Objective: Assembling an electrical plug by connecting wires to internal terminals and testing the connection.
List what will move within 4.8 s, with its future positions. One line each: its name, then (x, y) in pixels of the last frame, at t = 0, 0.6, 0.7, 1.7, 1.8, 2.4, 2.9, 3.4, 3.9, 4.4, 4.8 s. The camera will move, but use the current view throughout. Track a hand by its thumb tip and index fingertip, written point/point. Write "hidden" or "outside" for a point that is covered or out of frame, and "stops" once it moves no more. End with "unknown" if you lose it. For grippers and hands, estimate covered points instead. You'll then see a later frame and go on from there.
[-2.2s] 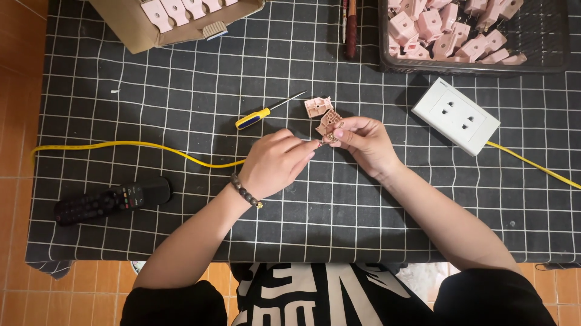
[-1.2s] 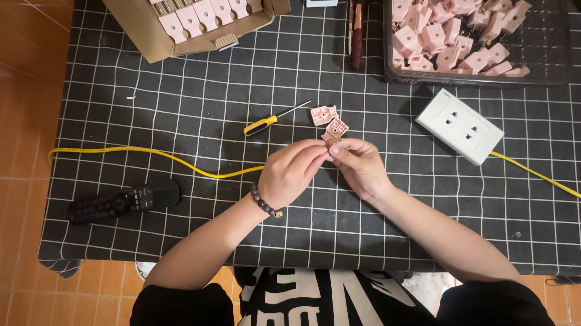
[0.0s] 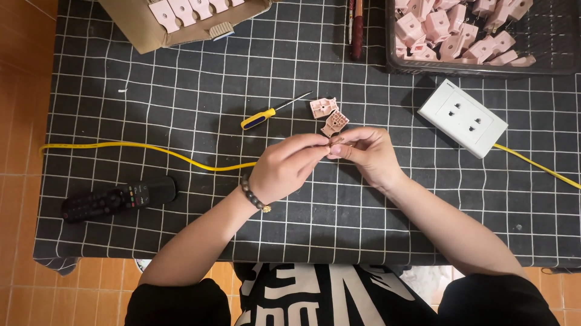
yellow-handled screwdriver: (268, 114) (268, 114) (268, 114) (265, 101) (270, 107) (281, 129) (279, 135) (280, 137) (281, 135) (260, 111) (261, 118)
yellow plug cable: (168, 151) (166, 153) (165, 153) (174, 132) (177, 135) (179, 138) (178, 141) stops
small metal plug prong: (331, 143) (325, 154) (325, 154) (347, 117) (346, 119) (345, 123) (334, 133) (333, 134) (334, 133) (346, 120) (348, 97)
left hand: (321, 153)/(330, 149) (317, 150)/(317, 144) (317, 150)/(317, 144) (252, 114)/(261, 101) (251, 110)/(263, 102) (283, 133)/(287, 124) (281, 133)/(283, 129) (278, 137)/(283, 122) (279, 136)/(284, 117) (261, 116)/(261, 101) (298, 135)/(303, 125)
right hand: (329, 150)/(332, 140) (324, 158)/(327, 152) (324, 158)/(327, 153) (347, 119)/(348, 114) (346, 120)/(347, 116) (340, 126)/(342, 120) (335, 134)/(336, 127) (334, 135)/(335, 127) (334, 133)/(336, 127) (341, 123)/(344, 115) (353, 109)/(354, 99)

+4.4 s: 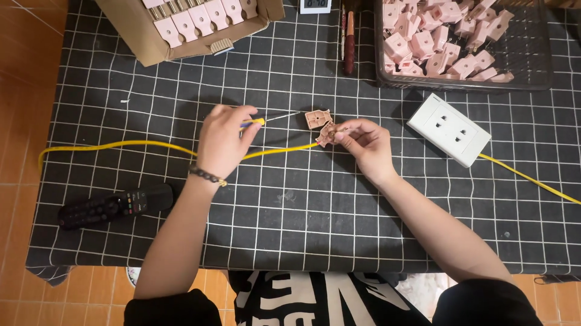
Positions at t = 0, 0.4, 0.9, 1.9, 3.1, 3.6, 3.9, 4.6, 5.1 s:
yellow plug cable: (177, 148) (175, 150) (179, 156) (178, 161) (168, 181) (169, 180) (170, 181) (173, 168) (172, 179)
pink plug base half: (327, 134) (327, 134) (322, 134) (330, 127) (306, 169) (307, 170) (310, 172) (329, 149) (317, 172)
small metal plug prong: (340, 131) (342, 110) (346, 125) (339, 111) hidden hidden hidden (337, 132) (316, 152)
left hand: (259, 126)/(259, 113) (294, 145)/(299, 136) (308, 156)/(314, 146) (307, 155)/(318, 143) (299, 158)/(305, 155) (301, 159)/(306, 158) (306, 161)/(310, 159) (317, 169)/(305, 176) (302, 160)/(311, 160)
right hand: (336, 134)/(338, 127) (346, 121)/(347, 112) (330, 138)/(335, 130) (344, 135)/(322, 119) (306, 177)/(296, 161) (306, 180)/(299, 163) (308, 172)/(304, 163) (332, 139)/(326, 141) (310, 164)/(303, 161)

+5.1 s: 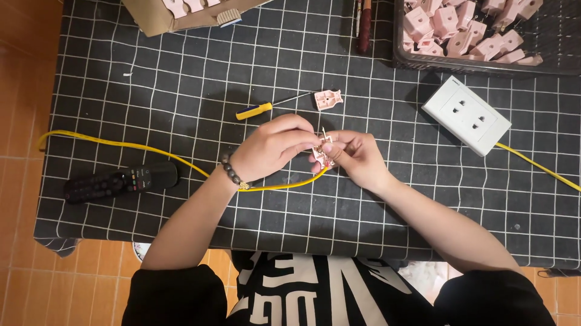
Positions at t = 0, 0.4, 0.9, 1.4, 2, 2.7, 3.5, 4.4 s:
yellow plug cable: (174, 156) (171, 159) (173, 160) (174, 159) (182, 144) (192, 141) (195, 144) (190, 147)
pink plug base half: (324, 154) (321, 158) (320, 160) (319, 159) (345, 124) (358, 119) (353, 119) (346, 122)
pink plug cover half: (328, 99) (328, 99) (328, 99) (328, 99) (328, 99) (328, 99) (350, 101) (347, 115)
small metal plug prong: (324, 134) (318, 139) (318, 142) (317, 143) (357, 108) (368, 104) hidden (350, 100)
left hand: (309, 142)/(318, 142) (305, 146)/(314, 147) (305, 147)/(313, 150) (307, 147)/(316, 149) (329, 155)/(318, 158) (324, 124)/(325, 116) (345, 103)/(342, 95) (341, 134)/(353, 124)
right hand: (317, 145)/(309, 142) (317, 151)/(307, 146) (317, 153)/(307, 150) (313, 160)/(307, 152) (346, 117)/(341, 115) (359, 112)/(351, 112) (354, 112)/(347, 109) (352, 129)/(340, 105)

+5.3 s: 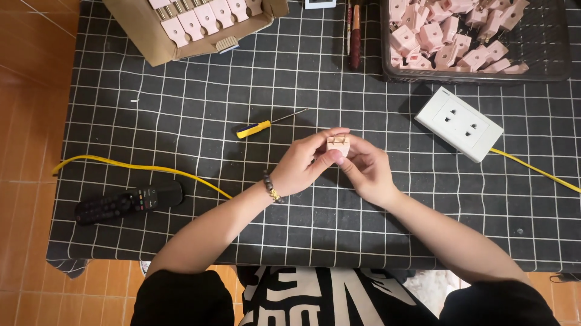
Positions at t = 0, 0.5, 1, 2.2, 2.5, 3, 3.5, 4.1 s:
yellow-handled screwdriver: (263, 125) (263, 125) (284, 124) (283, 114) stops
yellow plug cable: (186, 175) (194, 164) (194, 160) (189, 153) (182, 164) (185, 147) (198, 120) (198, 128)
pink plug base half: (338, 149) (347, 127) (345, 124) (335, 160) (322, 155) (323, 135) (338, 119) (339, 120)
pink plug cover half: (339, 142) (348, 123) (346, 120) (338, 157) (324, 152) (326, 132) (333, 125) (340, 118)
white power socket box: (459, 124) (459, 124) (459, 124) (459, 124) (459, 124) (411, 121) (345, 132) (346, 132)
small metal plug prong: (343, 140) (354, 108) (351, 105) (354, 163) (338, 158) hidden hidden hidden
left hand: (338, 152)/(344, 127) (280, 134)/(282, 108) (289, 130)/(286, 116) (329, 157)/(321, 170) (317, 148)/(304, 170) (325, 125)/(303, 145) (344, 118)/(324, 131) (350, 118)/(338, 123)
right hand: (332, 155)/(329, 132) (346, 130)/(340, 117) (342, 128)/(338, 119) (323, 164)/(324, 158) (381, 162)/(408, 124) (408, 157)/(433, 110) (345, 160)/(366, 117) (349, 164)/(364, 116)

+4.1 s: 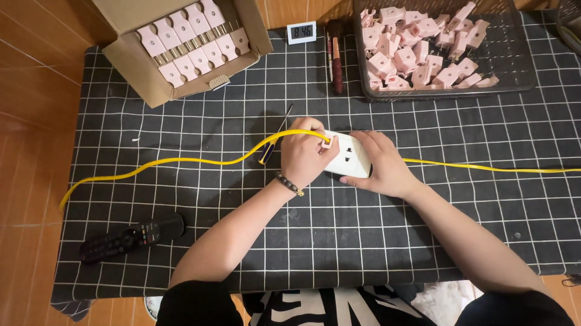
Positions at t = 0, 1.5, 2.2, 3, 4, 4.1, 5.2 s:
pink plug base half: (327, 141) (325, 143) (325, 142) (325, 142) (341, 147) (343, 148) (333, 140)
pink plug cover half: (328, 139) (326, 142) (326, 141) (326, 141) (342, 147) (343, 148) (334, 140)
left hand: (337, 139)/(326, 145) (337, 140)/(330, 143) (337, 140)/(328, 144) (336, 139)/(327, 143) (354, 142)/(337, 152) (356, 142)/(339, 150) (348, 138)/(337, 144)

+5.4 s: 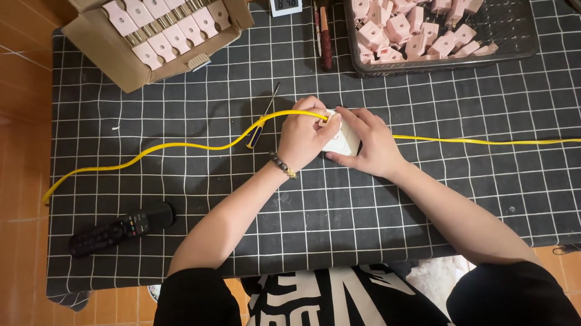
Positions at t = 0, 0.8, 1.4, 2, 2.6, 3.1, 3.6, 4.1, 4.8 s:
yellow plug cable: (186, 145) (192, 159) stops
pink plug base half: (324, 120) (339, 130) stops
pink plug cover half: (325, 120) (340, 130) stops
left hand: (340, 117)/(329, 124) (350, 129)/(337, 126) stops
right hand: (329, 156)/(337, 110) (331, 160)/(340, 108) (331, 161)/(340, 110) (331, 161)/(338, 113) (331, 161)/(338, 113) (330, 161)/(344, 101) (330, 162)/(345, 100) (331, 162)/(338, 113) (331, 162)/(337, 110)

